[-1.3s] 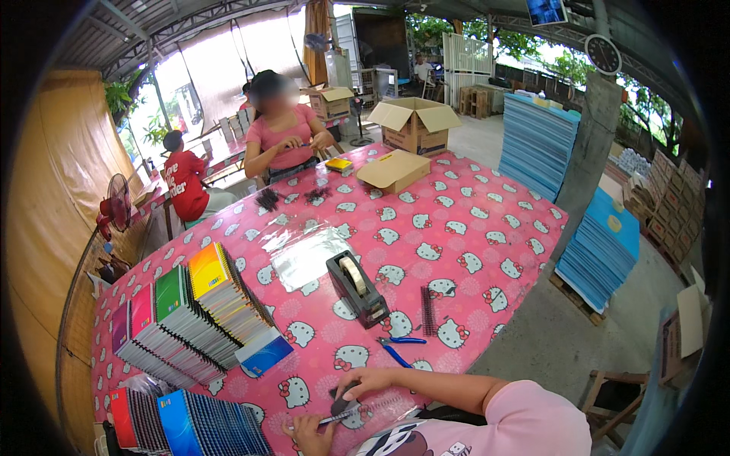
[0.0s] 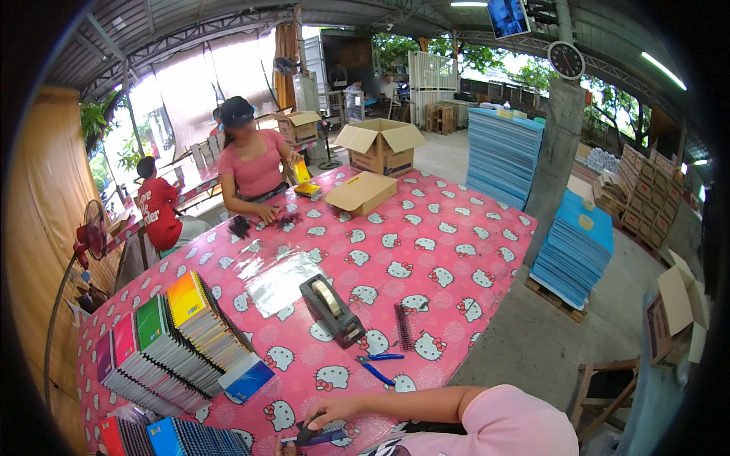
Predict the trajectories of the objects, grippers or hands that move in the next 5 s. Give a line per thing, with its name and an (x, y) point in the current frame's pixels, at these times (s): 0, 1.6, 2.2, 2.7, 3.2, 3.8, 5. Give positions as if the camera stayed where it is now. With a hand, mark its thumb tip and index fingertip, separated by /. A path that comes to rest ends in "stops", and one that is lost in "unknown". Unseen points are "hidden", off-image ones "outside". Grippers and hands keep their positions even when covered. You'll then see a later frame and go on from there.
blue spiral notebook: (315, 438) (305, 437) (307, 436) (307, 443) (300, 448) outside (171, 454)
black curved rubber pad: (308, 430) (308, 388) stops
black spiral binding coil: (316, 433) (300, 428) hidden hidden hidden hidden hidden
left hand: (292, 444)/(288, 436) (294, 436)/(288, 431) (295, 436)/(291, 431) (291, 438)/(288, 438) (286, 441)/(279, 443) outside outside
right hand: (309, 425)/(308, 426) (296, 436)/(291, 425) (297, 433)/(289, 426) (292, 435)/(291, 431) (287, 438)/(284, 434) (222, 453)/(207, 440) (178, 404)/(168, 400)

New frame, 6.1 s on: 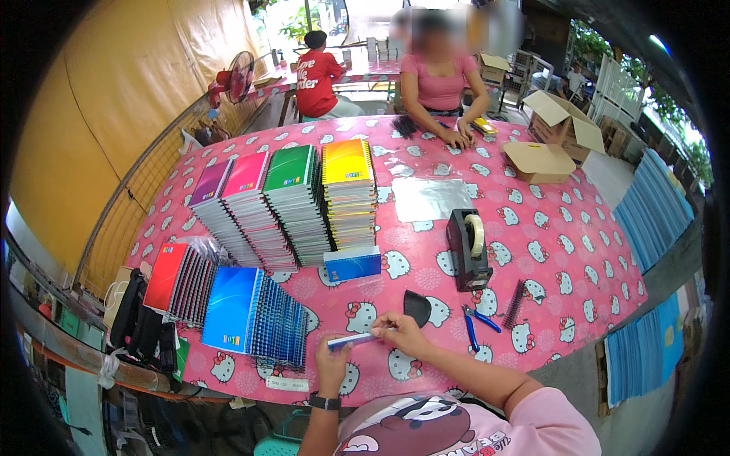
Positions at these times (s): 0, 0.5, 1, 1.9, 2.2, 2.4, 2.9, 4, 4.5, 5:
blue spiral notebook: (354, 340) (355, 349) (363, 348) (365, 349) (367, 346) (368, 347) (367, 347) (367, 352) stops
black spiral binding coil: hidden hidden (515, 304) (462, 326) (437, 335) (417, 341) (412, 343) (421, 354) stops
left hand: (353, 345)/(344, 339) (372, 349)/(371, 336) (375, 350)/(374, 341) (383, 353)/(384, 345) (385, 350)/(384, 343) (386, 351)/(385, 345) (386, 351)/(386, 343) (393, 358)/(392, 348) (390, 357)/(390, 348) (395, 361)/(394, 352)
right hand: (373, 334)/(374, 330) (383, 329)/(382, 322) (513, 296)/(526, 289) (524, 283)/(529, 270) (438, 327)/(429, 319) (418, 342)/(407, 334) (410, 345)/(403, 338) (404, 351)/(405, 337) (408, 352)/(407, 345) (414, 331)/(410, 307)

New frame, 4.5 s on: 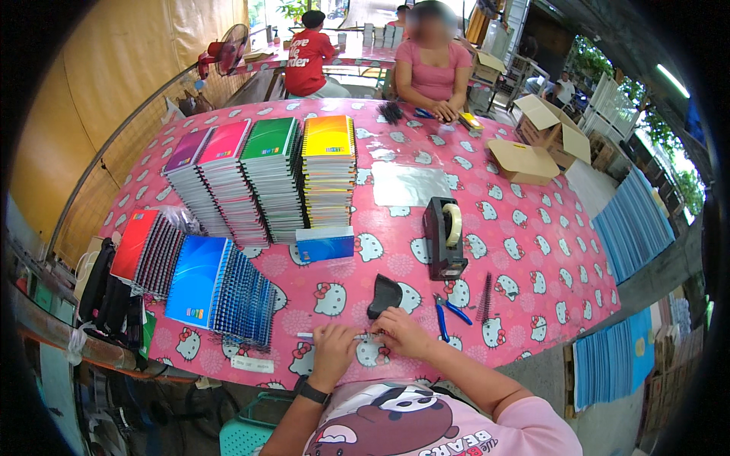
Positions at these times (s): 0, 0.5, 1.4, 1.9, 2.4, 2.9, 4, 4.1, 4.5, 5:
blue spiral notebook: (335, 335) (339, 338) (335, 338) (338, 337) (333, 336) (341, 336) (351, 333) (351, 334) (362, 334) (347, 347)
black curved rubber pad: (384, 295) (384, 297) (385, 309) (374, 329) (366, 322) (364, 325) (342, 317) (346, 313) (379, 285) (379, 285)
black spiral binding coil: (390, 339) (395, 339) (386, 347) (383, 346) (375, 341) (358, 340) (353, 329) (354, 330) (362, 324) hidden
left hand: (358, 342)/(359, 332) (364, 347)/(363, 337) (365, 345)/(362, 333) (352, 350)/(344, 339) (351, 346)/(334, 313) (331, 337)/(321, 318) (322, 328)/(321, 316) (322, 327)/(321, 315) (335, 322)/(337, 313) (326, 328)/(325, 320)
right hand: (377, 338)/(376, 330) (384, 317)/(382, 292) (387, 322)/(384, 300) (377, 341)/(368, 330) (366, 335)/(360, 328) (366, 331)/(360, 320) (349, 316)/(341, 311) (350, 319)/(346, 307) (362, 320)/(362, 301) (335, 330)/(331, 318)

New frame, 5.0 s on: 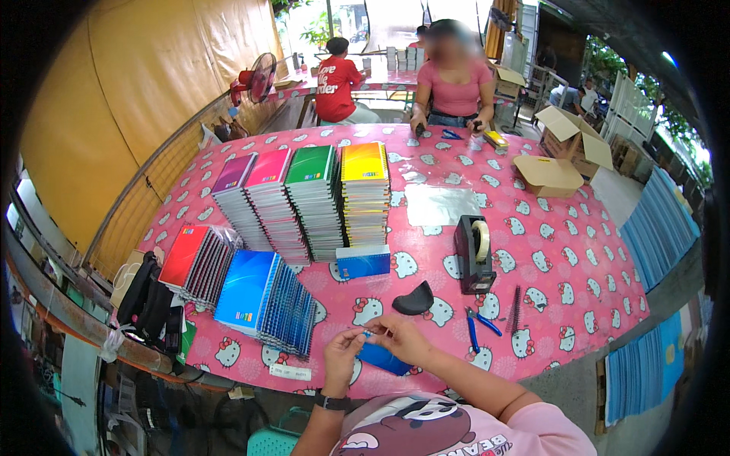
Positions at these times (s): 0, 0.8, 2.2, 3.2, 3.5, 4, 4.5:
blue spiral notebook: (382, 356) (342, 369) (250, 288) stops
blue spiral notebook: (364, 266) (364, 266) (364, 266) (354, 271) (364, 296) (381, 338) (380, 339)
left hand: (363, 337)/(363, 330) (339, 356)/(331, 349) (212, 296)/(225, 280) (362, 371)/(351, 350) (381, 347)/(382, 320) (383, 344)/(390, 333) (392, 342)/(392, 335)
right hand: (371, 339)/(369, 328) (342, 357)/(342, 351) (274, 252)/(264, 246) (368, 277)/(365, 271) (381, 334)/(376, 326) (515, 296)/(522, 294) (517, 298)/(522, 295)

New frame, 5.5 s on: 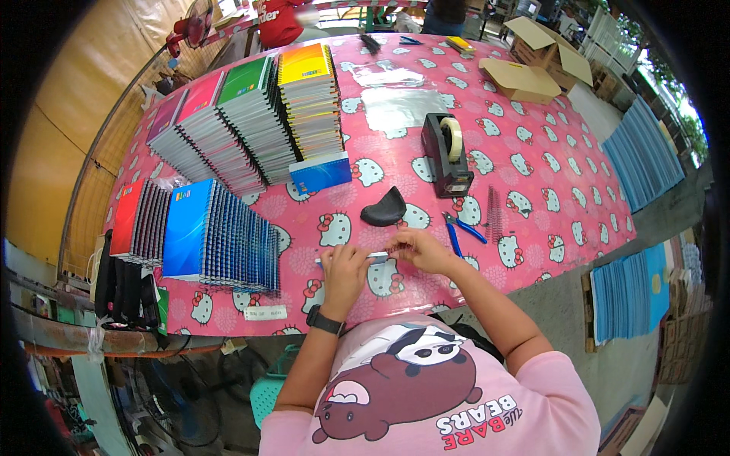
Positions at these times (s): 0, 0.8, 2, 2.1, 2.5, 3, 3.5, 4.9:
black curved rubber pad: (384, 209) (386, 210) (386, 251) (388, 249) (374, 256) (366, 250) (357, 238) (374, 223)
black spiral binding coil: (401, 252) (411, 263) (405, 279) (404, 281) (388, 271) (370, 268) (355, 261) hidden
left hand: (372, 262)/(369, 252) (388, 271)/(384, 253) (373, 278)/(363, 261) (373, 278)/(363, 258) (370, 278)/(356, 243) (336, 265)/(327, 252) (332, 263)/(327, 250) (337, 246)/(342, 244)
right hand: (396, 257)/(389, 249) (390, 218)/(397, 195) (394, 262)/(384, 255) (395, 262)/(384, 256) (386, 263)/(374, 257) (375, 253)/(365, 249) (360, 251)/(356, 244) (348, 248)/(342, 232)

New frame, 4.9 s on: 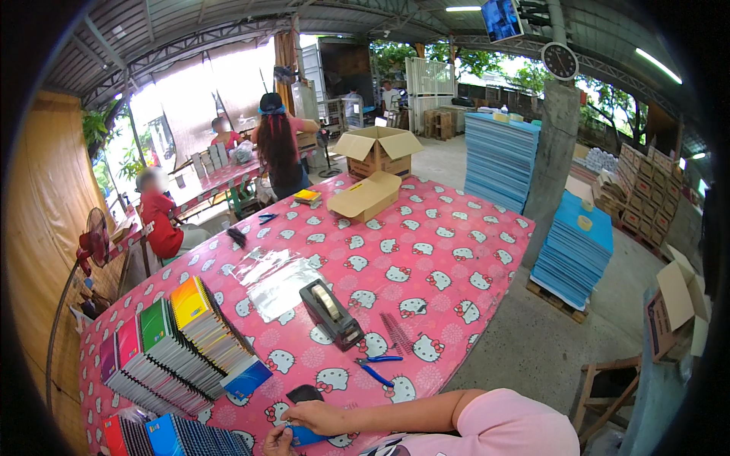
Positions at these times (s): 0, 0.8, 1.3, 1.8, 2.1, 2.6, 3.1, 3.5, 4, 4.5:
blue spiral notebook: (306, 434) (307, 437) (306, 439) (273, 416) (216, 436) outside (174, 447) stops
black spiral binding coil: hidden hidden hidden hidden (248, 411) (229, 420) (213, 426) (202, 431) (202, 431) hidden
left hand: (285, 428)/(289, 425) (285, 427)/(285, 426) (288, 430)/(278, 426) (298, 445)/(281, 432) outside outside outside/(152, 450) outside outside outside
right hand: (293, 427)/(282, 418) (285, 430)/(285, 419) (287, 432)/(287, 424) (259, 394)/(257, 384) (202, 397)/(198, 389) (121, 430)/(91, 403) (168, 417)/(160, 407) (250, 419)/(242, 409) (281, 438)/(266, 431) (277, 436)/(259, 428)

